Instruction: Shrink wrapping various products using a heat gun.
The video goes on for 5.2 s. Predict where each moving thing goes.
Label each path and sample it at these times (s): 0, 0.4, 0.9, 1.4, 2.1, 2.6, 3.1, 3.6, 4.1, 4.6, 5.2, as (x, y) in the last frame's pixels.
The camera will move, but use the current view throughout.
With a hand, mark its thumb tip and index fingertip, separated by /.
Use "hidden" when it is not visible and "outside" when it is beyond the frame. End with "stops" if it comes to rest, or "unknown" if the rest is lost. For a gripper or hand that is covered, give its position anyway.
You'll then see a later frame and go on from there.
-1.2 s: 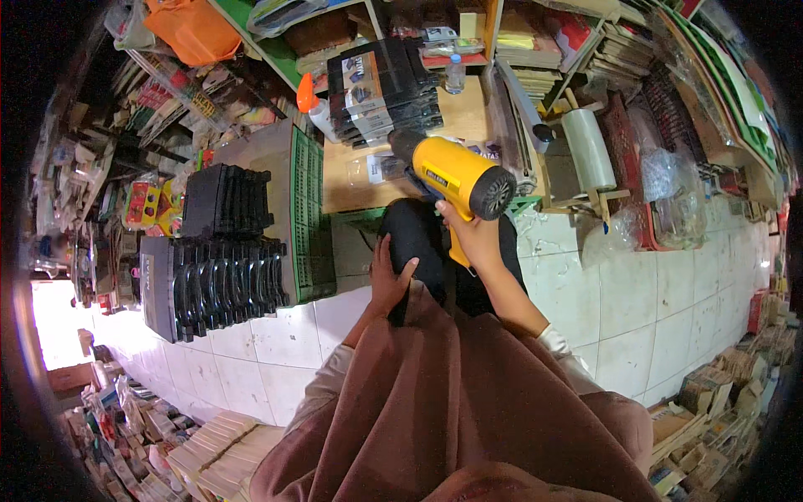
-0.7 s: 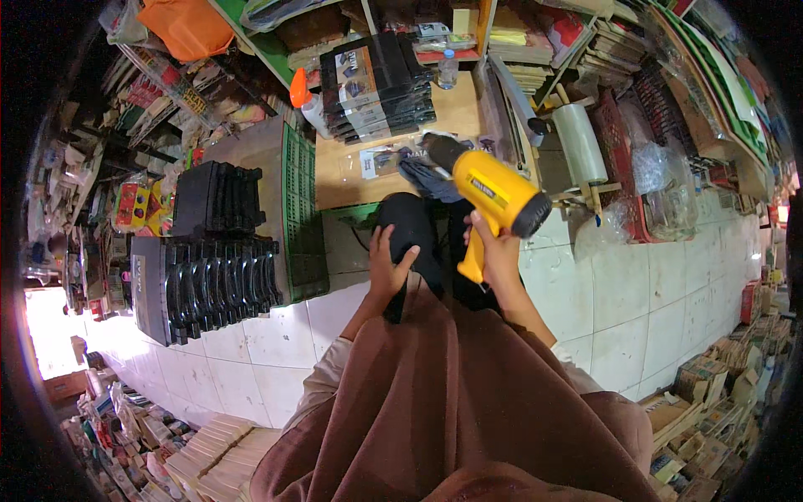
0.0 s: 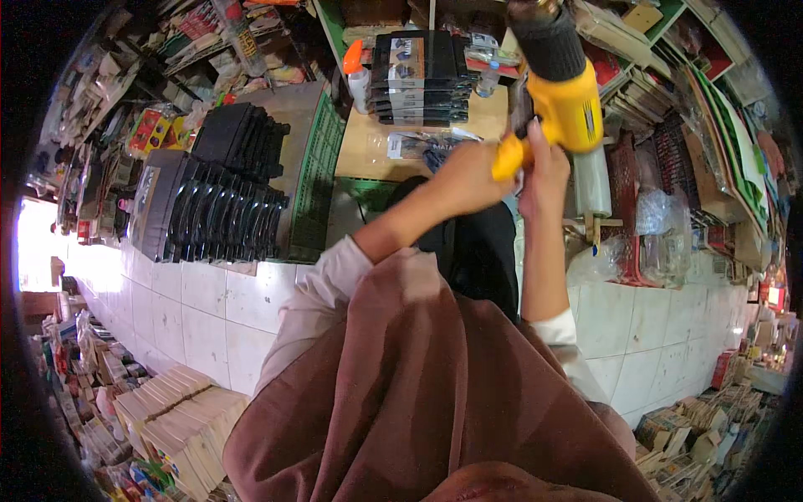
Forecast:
yellow and black heat gun: (561, 94) (446, 34) (329, 192) (343, 203) (347, 195) (336, 173) stops
spray bottle with orange top: (356, 75) (356, 75) (356, 75) (356, 75) (356, 75) (356, 75) (356, 75) (356, 75) (356, 75) (342, 73) (320, 251)
left hand: (512, 181)/(506, 160) (419, 97)/(400, 83) (339, 236)/(322, 229) (357, 227)/(344, 226) (359, 219)/(350, 218) (331, 196)/(325, 197) (349, 159)/(349, 157) (389, 95)/(369, 91) (373, 95)/(368, 100) (357, 95)/(344, 84) (340, 263)/(322, 256)
right hand: (533, 129)/(527, 129) (445, 53)/(436, 80) (480, 195)/(491, 184) (480, 239)/(505, 208) unknown

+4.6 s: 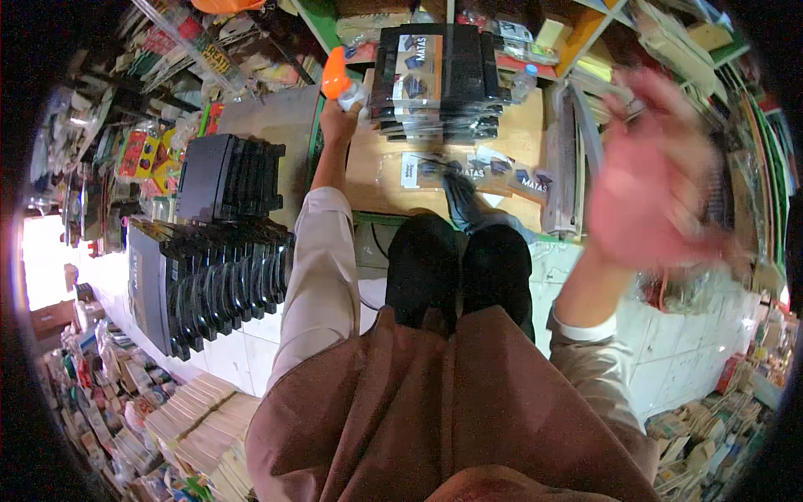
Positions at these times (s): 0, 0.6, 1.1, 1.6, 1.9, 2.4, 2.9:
spray bottle with orange top: (343, 87) (333, 319) (314, 332) (295, 312) (296, 314) (306, 305) (306, 305)
left hand: (365, 104)/(348, 89) (355, 297)/(336, 288) (344, 307)/(324, 305) (337, 295)/(310, 295) (336, 298)/(311, 296) (357, 305)/(354, 305) (383, 87)/(379, 88)

